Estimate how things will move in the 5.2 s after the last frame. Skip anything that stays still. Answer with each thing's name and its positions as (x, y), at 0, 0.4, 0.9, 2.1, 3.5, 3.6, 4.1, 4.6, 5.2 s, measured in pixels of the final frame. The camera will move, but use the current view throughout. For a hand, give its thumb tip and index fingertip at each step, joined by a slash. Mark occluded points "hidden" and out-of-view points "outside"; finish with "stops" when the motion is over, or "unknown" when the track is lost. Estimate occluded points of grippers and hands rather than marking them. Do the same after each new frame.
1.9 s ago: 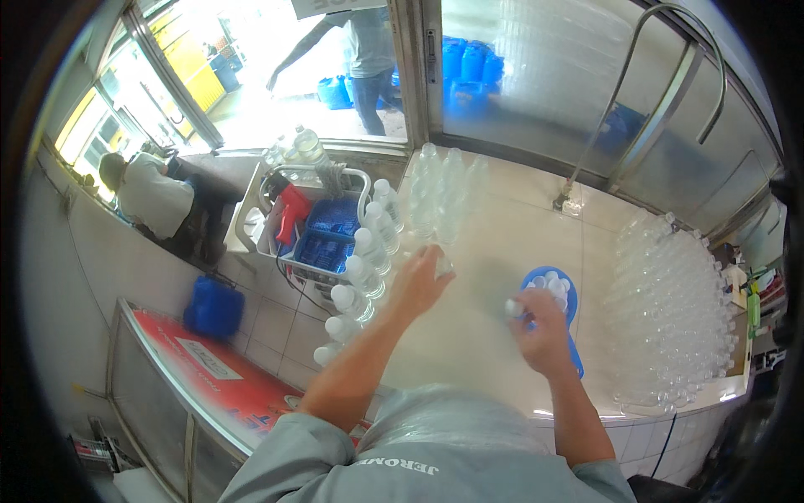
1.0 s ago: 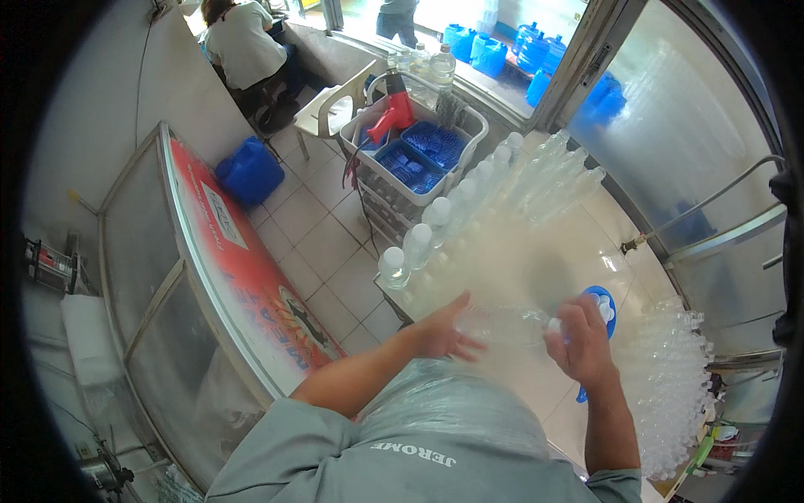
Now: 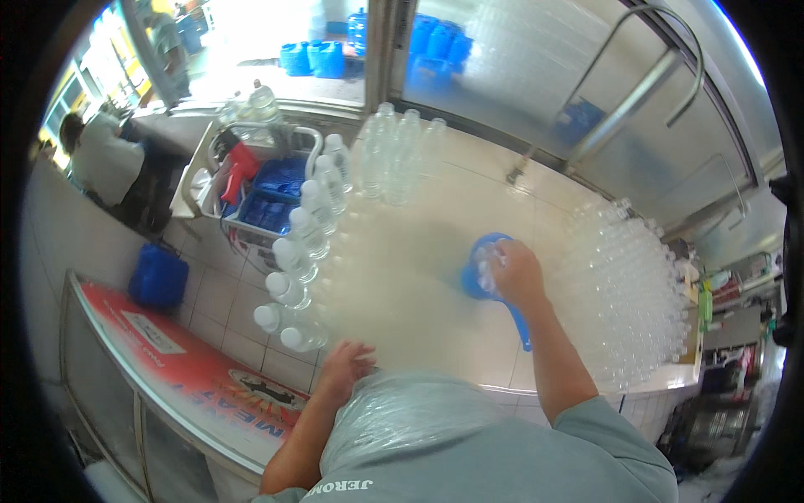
clear water bottle: hidden (409, 165) (433, 269) (423, 338) (320, 300) stops
clear water bottle: hidden hidden hidden hidden hidden hidden hidden (384, 170) (425, 289)
left hand: (354, 339)/(360, 338) (420, 177)/(391, 154) (427, 273)/(416, 251) (407, 301)/(428, 323) (379, 322)/(380, 313) (379, 323)/(381, 313) (409, 175)/(376, 155) (389, 153)/(365, 150) (435, 290)/(425, 265)
right hand: (480, 263)/(486, 250) (499, 269)/(505, 257) (452, 289)/(447, 267) (455, 353)/(459, 327) (402, 268)/(406, 256) (454, 260)/(457, 254) (484, 277)/(487, 255) (505, 275)/(497, 260) (470, 286)/(471, 267)

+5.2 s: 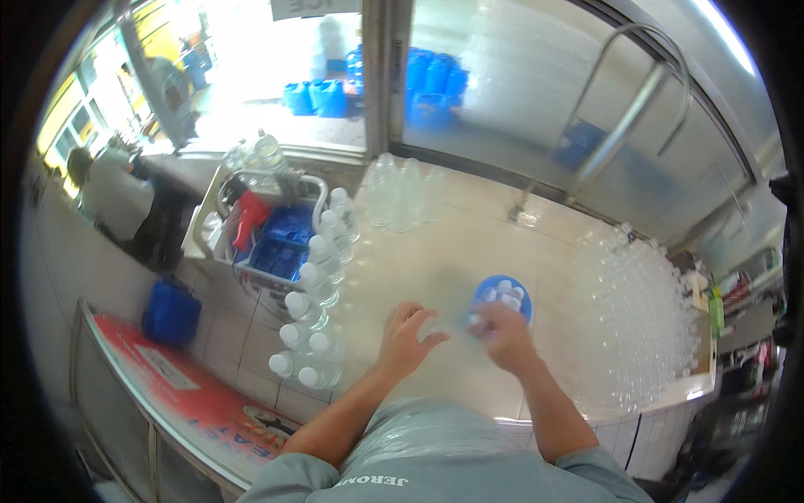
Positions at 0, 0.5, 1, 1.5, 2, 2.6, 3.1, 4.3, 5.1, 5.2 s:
clear water bottle: (433, 331) (426, 332) (444, 334) (364, 314) (334, 324) stops
clear water bottle: hidden hidden hidden hidden hidden (391, 194) (424, 329) (433, 317) (346, 297) (346, 297)
white bottle cap: (476, 323) hidden hidden hidden (322, 315) stops
left hand: (441, 335)/(430, 311) (430, 347)/(431, 314) (395, 314)/(414, 327) (399, 338)/(403, 338) (386, 313)/(370, 304) (398, 194)/(380, 182) (404, 326)/(399, 309) (377, 307)/(386, 303) (386, 307)/(365, 296) (388, 301)/(366, 289)
right hand: (474, 330)/(474, 312) (427, 332)/(433, 323) (484, 322)/(500, 320) (356, 307)/(375, 296) (448, 285)/(455, 274) (497, 312)/(499, 300) (439, 329)/(438, 316) (478, 300)/(483, 306) (410, 284)/(416, 271) (467, 294)/(472, 283)

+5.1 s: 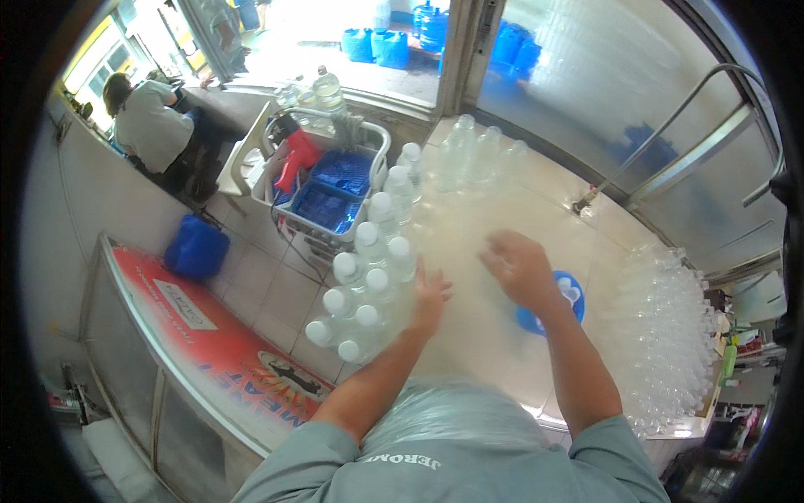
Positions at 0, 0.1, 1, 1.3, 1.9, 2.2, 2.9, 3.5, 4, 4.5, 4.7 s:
clear water bottle: hidden hidden (464, 225) (477, 312) (477, 328) (488, 340) (479, 288) (423, 216) stops
clear water bottle: hidden hidden hidden hidden hidden hidden hidden (459, 144) (459, 135) (466, 172) (485, 250)
white bottle cap: hidden hidden hidden hidden hidden hidden hidden hidden hidden (568, 299) (519, 267)
left hand: (439, 273)/(418, 257) (443, 267)/(420, 250) (475, 223)/(458, 205) (487, 320)/(483, 295) (480, 337)/(488, 307) (464, 303)/(482, 317) (473, 328)/(475, 324) (453, 231)/(429, 217) (472, 140)/(444, 125) (478, 169)/(462, 153) (496, 252)/(488, 231)
right hand: (483, 258)/(490, 245) (534, 279)/(540, 269) (557, 316)/(564, 303) (560, 316)/(572, 297) (476, 326)/(486, 316) (523, 350)/(541, 330) (468, 283)/(487, 274) (563, 308)/(568, 292) (565, 308)/(573, 295) (563, 301)/(578, 288) (528, 288)/(533, 264)

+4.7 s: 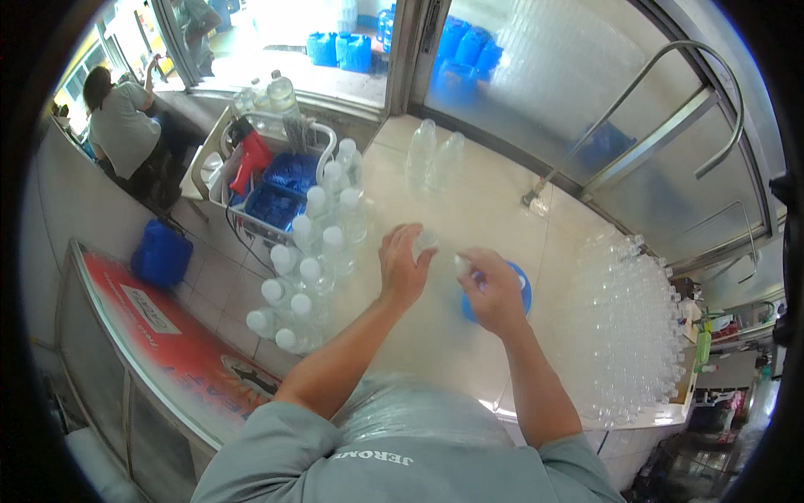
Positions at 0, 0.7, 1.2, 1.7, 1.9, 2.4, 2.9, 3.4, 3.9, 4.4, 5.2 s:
clear water bottle: (425, 248) (447, 311) (437, 325) (435, 319) (457, 311) (466, 324) (442, 322) (414, 235) (365, 195) stops
white bottle cap: (461, 264) (464, 310) (450, 317) (450, 309) (493, 305) (516, 334) (453, 268) (400, 216) (363, 179) stops
left hand: (430, 248)/(421, 228) (456, 332)/(449, 289) (449, 346)/(440, 294) (436, 338)/(426, 293) (415, 295)/(425, 288) (422, 287)/(435, 314) (397, 308)/(397, 294) (431, 281)/(425, 262) (403, 222)/(381, 207) (404, 203)/(372, 198) (421, 197)/(388, 178)
right hand: (461, 282)/(464, 258) (455, 309)/(470, 299) (442, 322)/(453, 300) (447, 317)/(457, 293) (482, 313)/(493, 292) (507, 329)/(527, 318) (505, 294)/(495, 323) (413, 210)/(432, 203) (422, 182)/(428, 172) (478, 232)/(479, 226) (503, 267)/(505, 256)

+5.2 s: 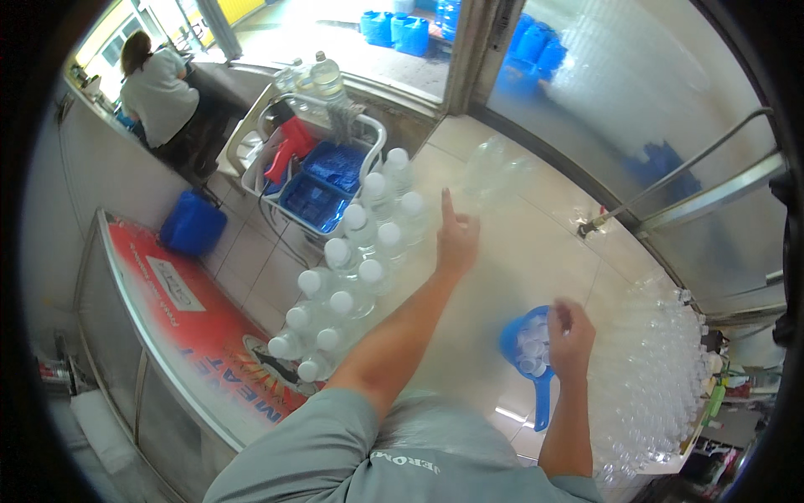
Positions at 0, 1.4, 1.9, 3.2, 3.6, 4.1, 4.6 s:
clear water bottle: (480, 169) (487, 342) (475, 344) (499, 383) (498, 340) (504, 266) (449, 186)
left hand: (475, 218)/(440, 190) (494, 348)/(491, 318) (488, 354)/(496, 318) (473, 328)/(489, 349) (454, 319)/(460, 308) (508, 259)/(498, 220) (457, 179)/(448, 154)
right hand: (551, 315)/(555, 302) (507, 347)/(499, 325) (492, 353)/(485, 340) (545, 403)/(570, 386) (543, 328)/(548, 338) (558, 313)/(586, 279) (535, 360)/(544, 344)

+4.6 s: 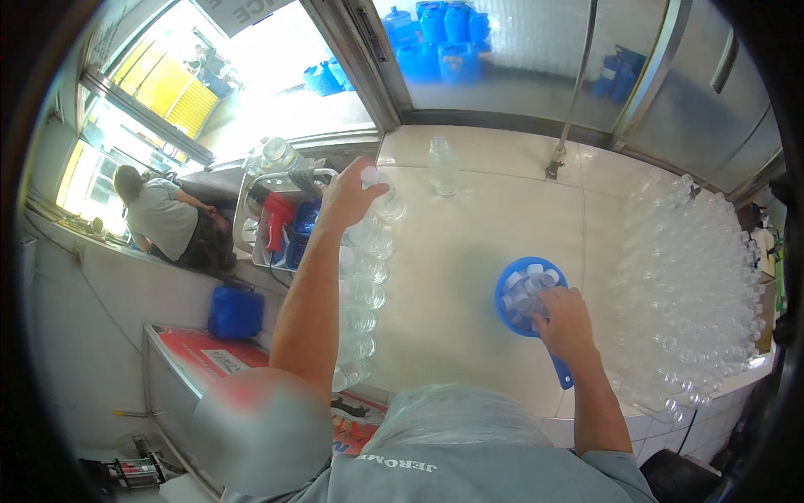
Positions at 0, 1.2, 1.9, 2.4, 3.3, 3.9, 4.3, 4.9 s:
clear water bottle: (383, 196) (371, 207) (371, 207) (371, 207) (371, 207) hidden hidden hidden
clear water bottle: (442, 167) (441, 266) (455, 330) (474, 345) (373, 137) (361, 177) hidden hidden
blue scoop of white caps: (530, 296) (530, 296) (530, 296) (530, 296) (530, 296) (530, 296) (530, 296) (511, 315)
left hand: (386, 187)/(372, 171) (452, 274)/(440, 254) (459, 340)/(458, 306) (422, 315)/(447, 320) (349, 118)/(347, 108) (360, 173)/(358, 153) (414, 156)/(417, 119) (486, 294)/(482, 278)
right hand: (537, 317)/(540, 297) (547, 307)/(542, 287) (442, 334)/(454, 322) (513, 348)/(544, 345) (545, 295)/(559, 281) (571, 392)/(582, 384) (665, 289)/(677, 286) (605, 251)/(611, 234)

